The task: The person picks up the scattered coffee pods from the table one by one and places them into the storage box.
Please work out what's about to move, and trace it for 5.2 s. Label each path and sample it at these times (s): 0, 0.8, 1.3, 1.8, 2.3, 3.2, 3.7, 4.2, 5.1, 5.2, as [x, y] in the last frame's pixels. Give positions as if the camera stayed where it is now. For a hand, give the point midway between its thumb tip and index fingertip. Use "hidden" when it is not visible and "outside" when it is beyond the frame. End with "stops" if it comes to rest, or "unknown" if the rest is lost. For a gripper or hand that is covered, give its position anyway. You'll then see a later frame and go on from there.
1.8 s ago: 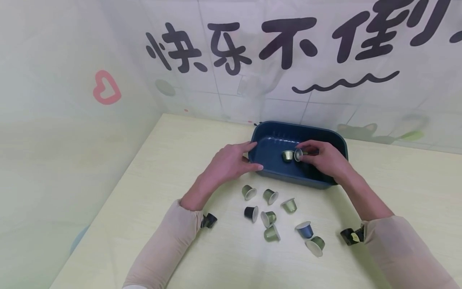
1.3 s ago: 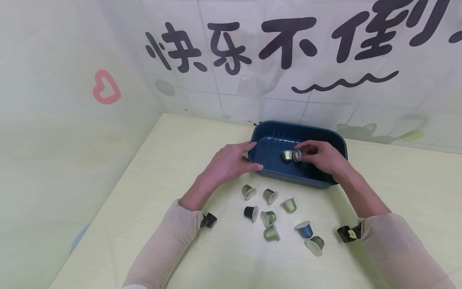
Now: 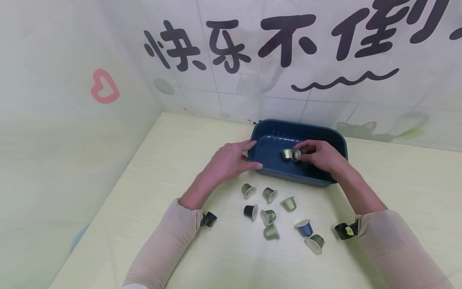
right hand: [288, 153] [291, 150] [292, 149] [296, 150] [307, 160] [322, 175] [328, 186] [330, 199] [322, 219] [321, 220]

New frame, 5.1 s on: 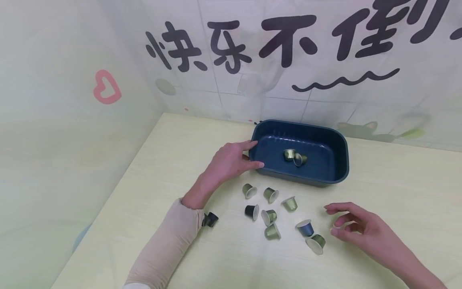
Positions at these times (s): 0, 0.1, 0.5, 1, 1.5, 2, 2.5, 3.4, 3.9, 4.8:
green coffee pod: [316, 244] [316, 244] [316, 244] [316, 244] [316, 244] [317, 242] [317, 238] [317, 231] [318, 227] [319, 212]
right hand: [323, 219] [322, 220] [318, 228] [315, 237] [312, 241] [308, 242] [311, 236] [310, 230] [311, 225] [313, 211]

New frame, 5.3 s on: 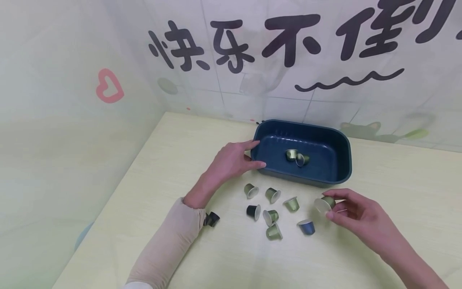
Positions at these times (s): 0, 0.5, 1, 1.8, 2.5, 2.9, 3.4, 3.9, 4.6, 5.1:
green coffee pod: [325, 205] [328, 196] [330, 192] [331, 182] [331, 174] [332, 171] [332, 166] [330, 160] [328, 158] [328, 156]
right hand: [319, 204] [321, 197] [324, 191] [324, 183] [324, 175] [325, 171] [325, 167] [323, 161] [321, 158] [322, 157]

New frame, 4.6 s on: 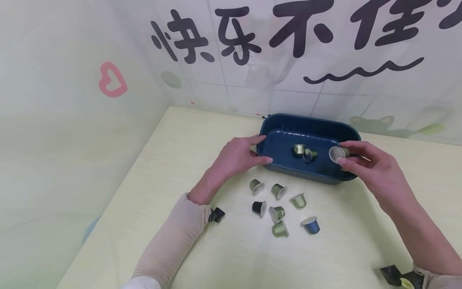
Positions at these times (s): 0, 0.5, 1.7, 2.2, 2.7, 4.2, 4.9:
green coffee pod: [339, 154] [339, 152] [334, 148] [331, 145] [329, 142] [319, 135] [313, 135]
right hand: [331, 155] [332, 153] [328, 147] [325, 144] [322, 141] [311, 134] [305, 134]

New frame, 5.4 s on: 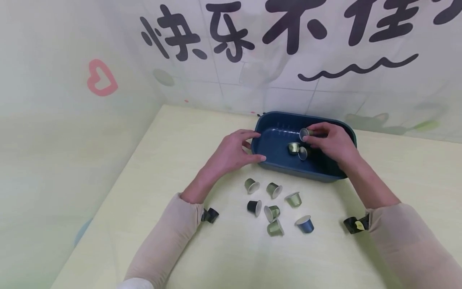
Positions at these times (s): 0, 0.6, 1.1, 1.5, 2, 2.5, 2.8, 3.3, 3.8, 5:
right hand: [297, 134] [298, 136] [298, 138] [298, 140] [298, 142] [299, 137] [300, 135] [304, 134] [307, 137] [315, 150]

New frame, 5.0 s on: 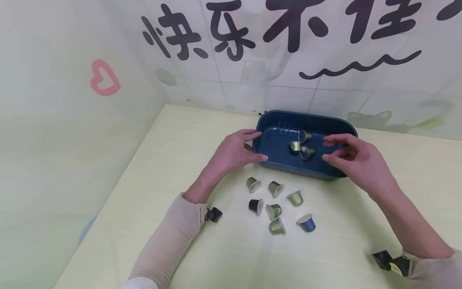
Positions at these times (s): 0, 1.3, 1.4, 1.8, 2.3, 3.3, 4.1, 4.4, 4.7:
right hand: [316, 149] [307, 173] [307, 174] [303, 182] [297, 190] [292, 194] [288, 199] [286, 200] [285, 202]

